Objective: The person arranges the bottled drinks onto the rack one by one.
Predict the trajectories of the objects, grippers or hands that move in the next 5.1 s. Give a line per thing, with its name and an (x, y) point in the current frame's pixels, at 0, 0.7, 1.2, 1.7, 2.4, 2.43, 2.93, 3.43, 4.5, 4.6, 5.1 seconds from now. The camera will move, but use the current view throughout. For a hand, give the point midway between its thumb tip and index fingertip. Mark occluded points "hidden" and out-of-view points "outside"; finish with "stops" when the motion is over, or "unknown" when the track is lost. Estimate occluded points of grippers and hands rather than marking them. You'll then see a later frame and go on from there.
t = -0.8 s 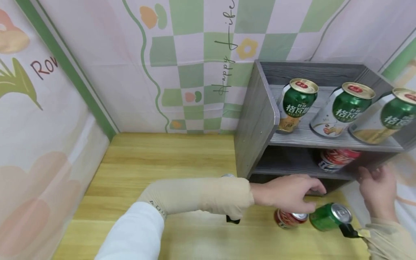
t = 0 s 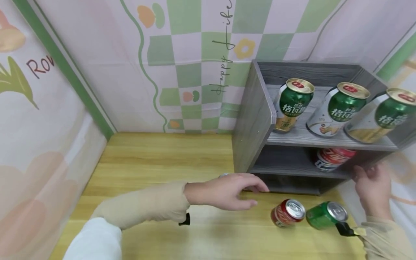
red cola can with yellow print: (224, 175) (224, 175) (224, 175) (224, 175) (224, 184) (224, 184) (224, 185) (224, 184) (216, 165) (216, 162) (218, 160)
left hand: (271, 196) (228, 184) (228, 182) (233, 180) (237, 184) (237, 185) (237, 185) (239, 185) (231, 165) (230, 162) (232, 159)

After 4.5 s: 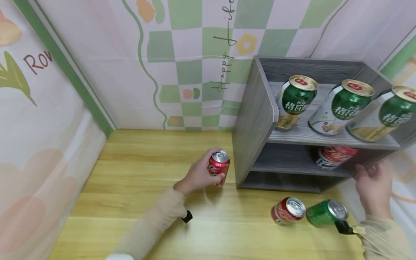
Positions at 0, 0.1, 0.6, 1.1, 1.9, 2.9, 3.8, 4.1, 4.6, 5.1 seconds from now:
red cola can with yellow print: (218, 164) (218, 161) (219, 158) (224, 164) (247, 175) (293, 182) (312, 168) (312, 165) (312, 159) (311, 155)
left hand: (231, 163) (231, 160) (232, 157) (238, 162) (262, 175) (306, 182) (324, 168) (324, 165) (323, 162) (321, 155)

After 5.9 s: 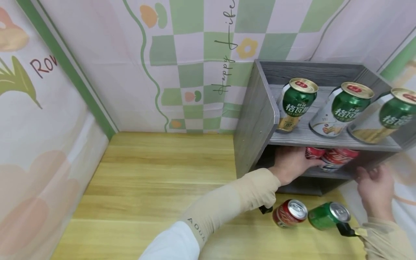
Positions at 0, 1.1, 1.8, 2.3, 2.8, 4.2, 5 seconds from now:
left hand: (327, 151) (329, 151) (331, 160) (321, 161) (318, 170) (299, 205) (308, 218)

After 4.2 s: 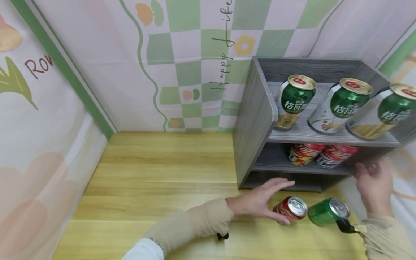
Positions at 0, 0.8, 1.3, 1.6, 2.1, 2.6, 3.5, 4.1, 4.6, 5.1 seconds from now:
red cola can: (290, 210) (292, 210) (292, 211) (292, 211) (293, 213) (289, 213) (285, 184) (293, 170) (291, 160) (288, 153)
left hand: (299, 202) (308, 215) (305, 214) (305, 214) (306, 216) (301, 216) (298, 186) (305, 170) (303, 160) (297, 150)

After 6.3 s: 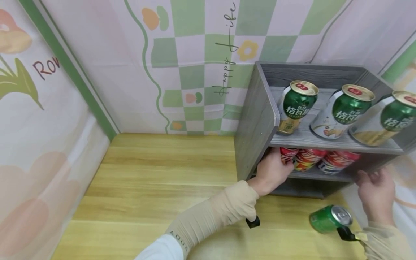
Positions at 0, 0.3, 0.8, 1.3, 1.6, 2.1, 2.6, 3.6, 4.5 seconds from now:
left hand: (297, 155) (297, 156) (296, 153) (296, 155) (295, 154) (295, 152) (298, 164) (266, 143) (268, 143)

